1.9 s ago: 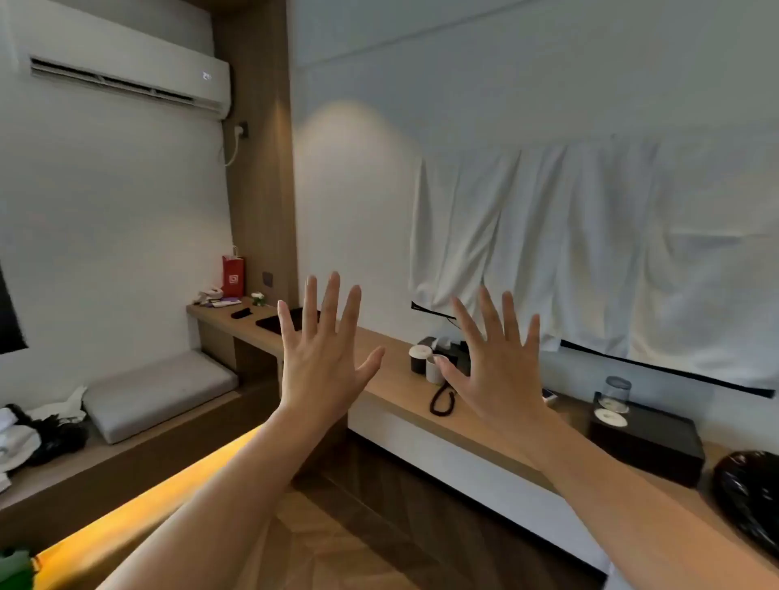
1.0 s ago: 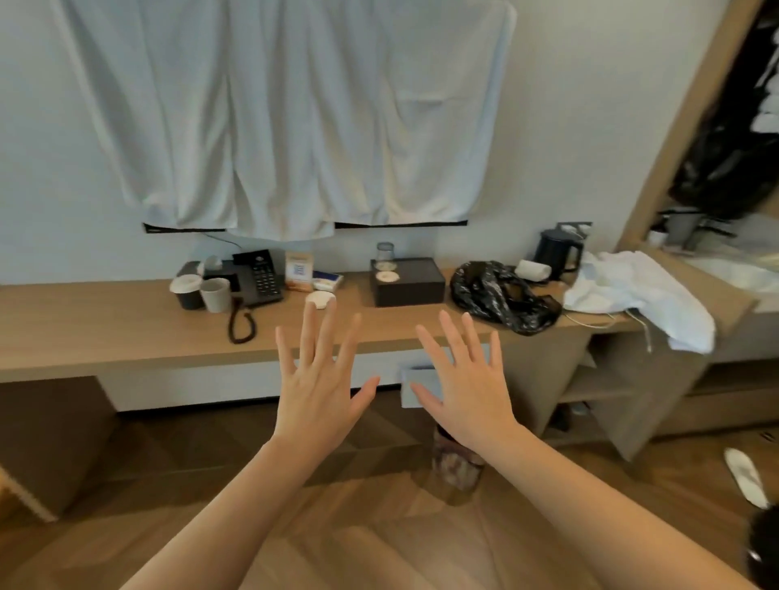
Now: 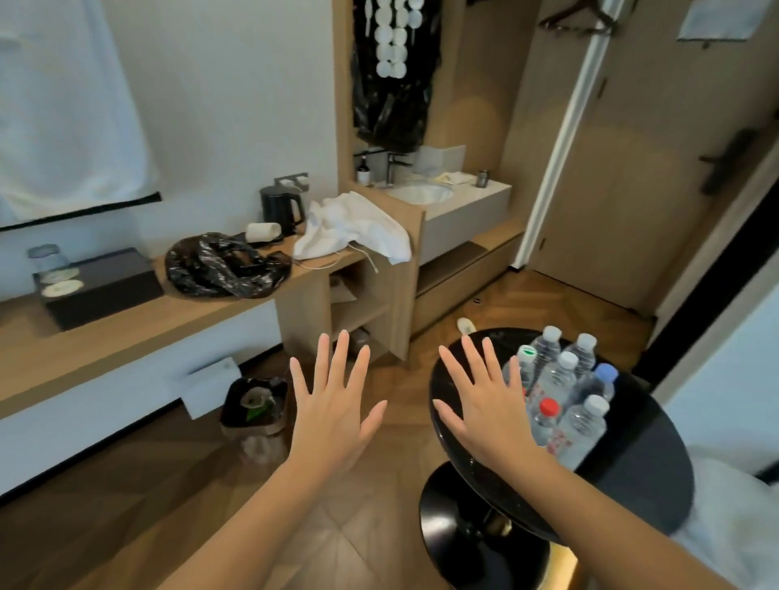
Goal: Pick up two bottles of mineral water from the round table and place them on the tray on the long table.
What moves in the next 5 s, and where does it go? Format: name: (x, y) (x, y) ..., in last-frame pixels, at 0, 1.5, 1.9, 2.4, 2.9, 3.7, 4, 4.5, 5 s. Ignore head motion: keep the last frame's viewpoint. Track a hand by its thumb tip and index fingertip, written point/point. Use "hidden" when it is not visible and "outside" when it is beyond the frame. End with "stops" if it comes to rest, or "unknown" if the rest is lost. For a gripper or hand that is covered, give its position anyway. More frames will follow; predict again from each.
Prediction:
clear ribbed water bottle with white cap: (545, 348) (545, 348) (546, 354) (532, 346) (492, 358) (468, 412) (467, 409) (468, 411) (466, 419)
clear ribbed water bottle with white cap: (581, 355) (581, 355) (575, 354) (590, 357) (628, 414) (545, 458) (542, 456) (549, 464) (555, 471)
left hand: (380, 403)/(362, 352) (549, 334)/(546, 308) (558, 342)/(551, 328) (541, 332)/(533, 325) (504, 340)/(501, 331) (489, 393)/(486, 385) (486, 392)/(479, 381) (478, 439)/(470, 401) (474, 450)/(466, 420)
right hand: (436, 398)/(445, 347) (579, 337)/(589, 314) (580, 345)/(584, 338) (601, 342)/(606, 345) (642, 390)/(652, 394) (563, 427)/(574, 425) (557, 424)/(576, 422) (518, 471)/(559, 462) (513, 474)/(545, 472)

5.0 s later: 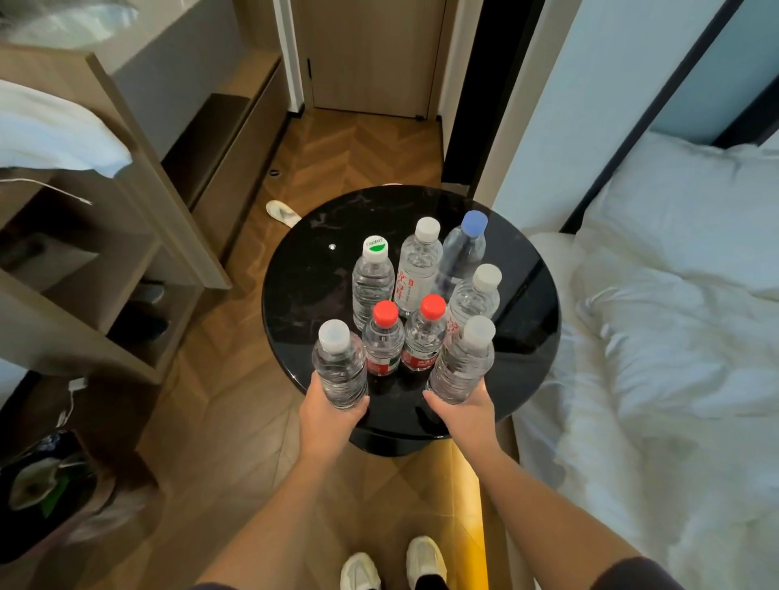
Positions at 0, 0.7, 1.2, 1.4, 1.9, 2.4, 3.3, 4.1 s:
clear ribbed water bottle with white cap: (341, 366) (249, 307) outside hidden hidden hidden hidden hidden
clear ribbed water bottle with white cap: (461, 362) (420, 300) (62, 206) outside hidden hidden hidden hidden
left hand: (370, 399)/(343, 368) (313, 378)/(273, 330) outside outside unknown
right hand: (423, 396)/(450, 365) (368, 370)/(398, 315) outside/(15, 255) outside unknown

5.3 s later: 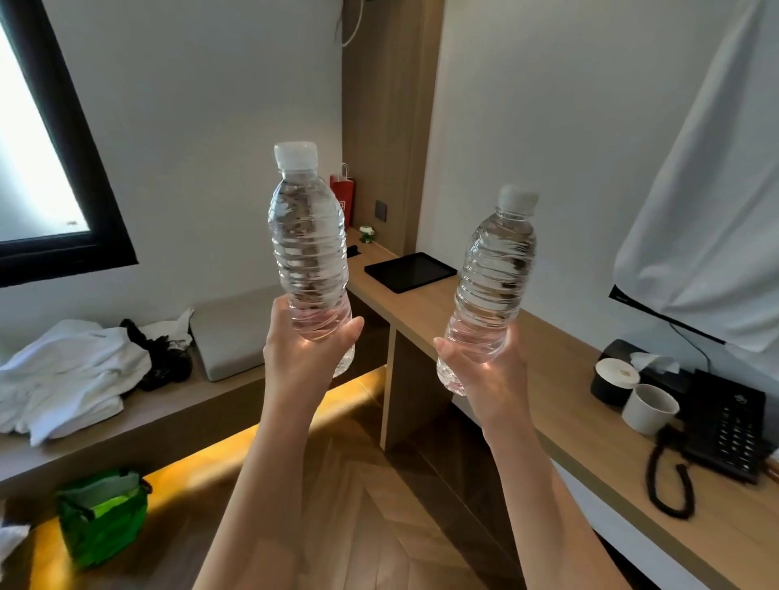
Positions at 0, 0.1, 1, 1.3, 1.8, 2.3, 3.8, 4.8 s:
clear ribbed water bottle with white cap: (310, 255) (308, 257) (353, 204) (358, 201) (366, 200) (382, 217) (397, 250) (424, 239)
clear ribbed water bottle with white cap: (489, 288) (473, 281) (435, 207) (417, 199) (410, 206) (415, 219) (414, 255) (436, 242)
left hand: (361, 321)/(318, 289) (354, 314)/(316, 285) (375, 231)/(352, 217) (373, 223)/(357, 208) (372, 217)/(365, 207) (387, 229)/(382, 222) (393, 262)/(394, 258) (421, 251)/(415, 252)
right hand: (431, 343)/(478, 302) (420, 330)/(464, 295) (410, 234)/(429, 220) (396, 223)/(415, 207) (390, 221)/(409, 214) (398, 233)/(415, 228) (401, 272)/(411, 267) (425, 256)/(434, 257)

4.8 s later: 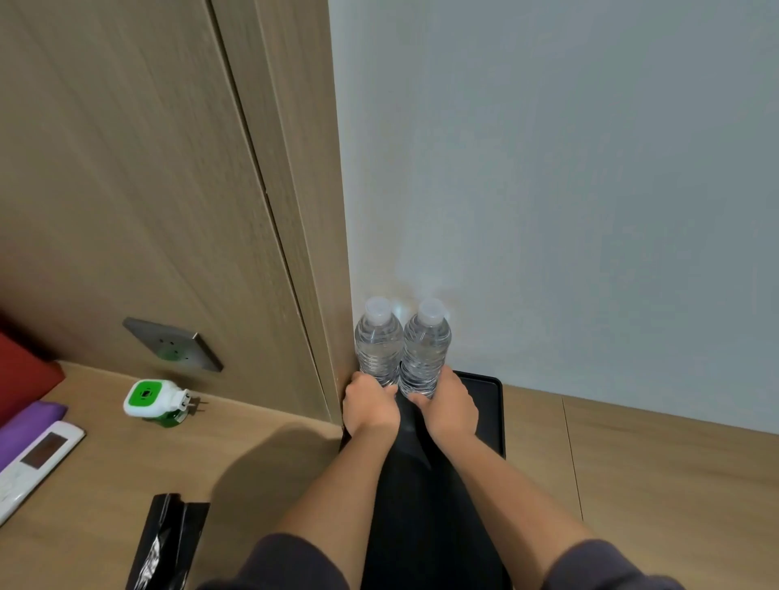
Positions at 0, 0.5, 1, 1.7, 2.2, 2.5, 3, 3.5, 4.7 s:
left hand: (393, 386)/(370, 388) (393, 395)/(372, 397) (389, 498)/(355, 442) outside unknown
right hand: (410, 391)/(430, 378) (414, 402)/(439, 377) (444, 513)/(468, 450) outside unknown

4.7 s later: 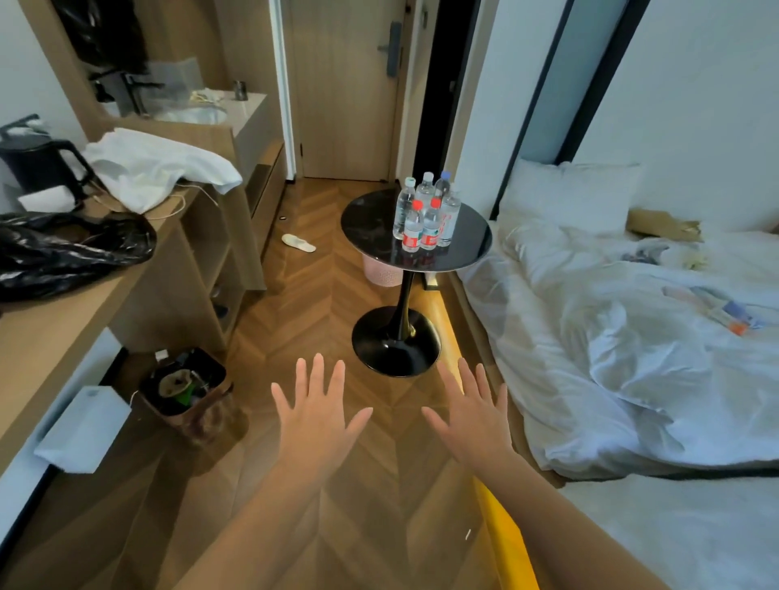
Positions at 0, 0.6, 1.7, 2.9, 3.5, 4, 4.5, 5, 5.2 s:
water bottle with green label and green-white cap: (404, 208) (404, 208) (404, 208) (399, 213) (408, 236) (423, 236) (419, 238) (414, 250) (414, 253)
water bottle with blue cap and blue label: (442, 186) (442, 186) (442, 186) (448, 191) (471, 213) (459, 217) (456, 219) (453, 228) (450, 240)
left hand: (371, 401)/(339, 357) (412, 290)/(385, 264) (423, 186)/(408, 170) (405, 190)/(397, 184) (417, 209)/(411, 203) (433, 210)/(425, 202) (434, 222)/(421, 212) (433, 244)/(415, 231) (433, 249)/(416, 238)
right hand: (421, 400)/(441, 356) (444, 298)/(455, 271) (451, 185)/(459, 168) (454, 183)/(456, 182) (466, 196)/(471, 195) (456, 202)/(458, 202) (450, 210)/(455, 209) (446, 234)/(448, 225) (441, 250)/(445, 243)

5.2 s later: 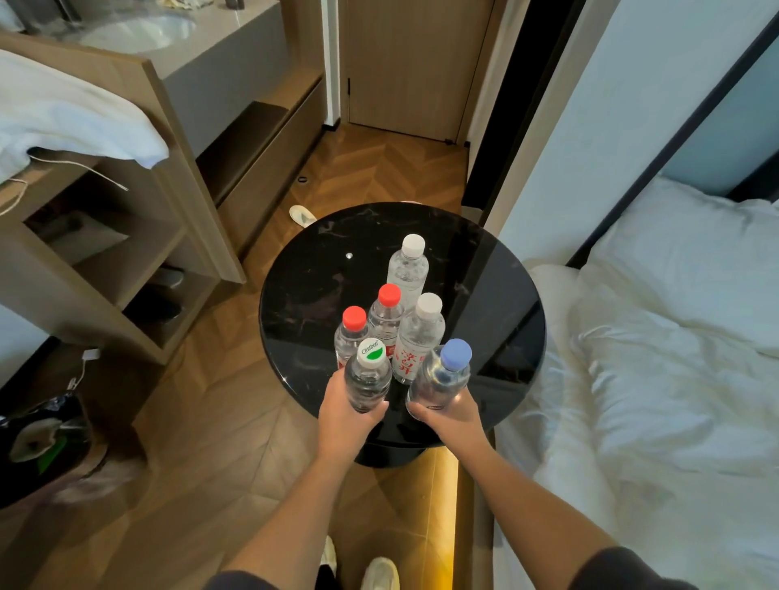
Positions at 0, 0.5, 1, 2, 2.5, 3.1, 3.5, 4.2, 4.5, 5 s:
water bottle with green label and green-white cap: (368, 376) (372, 386) (212, 383) hidden hidden hidden hidden hidden hidden hidden
water bottle with blue cap and blue label: (439, 380) (438, 380) (354, 350) hidden hidden hidden hidden hidden hidden hidden
left hand: (388, 406)/(361, 372) (387, 422)/(368, 386) (259, 429)/(218, 398) unknown
right hand: (407, 408)/(430, 377) (409, 419)/(428, 391) (311, 424)/(338, 367) unknown

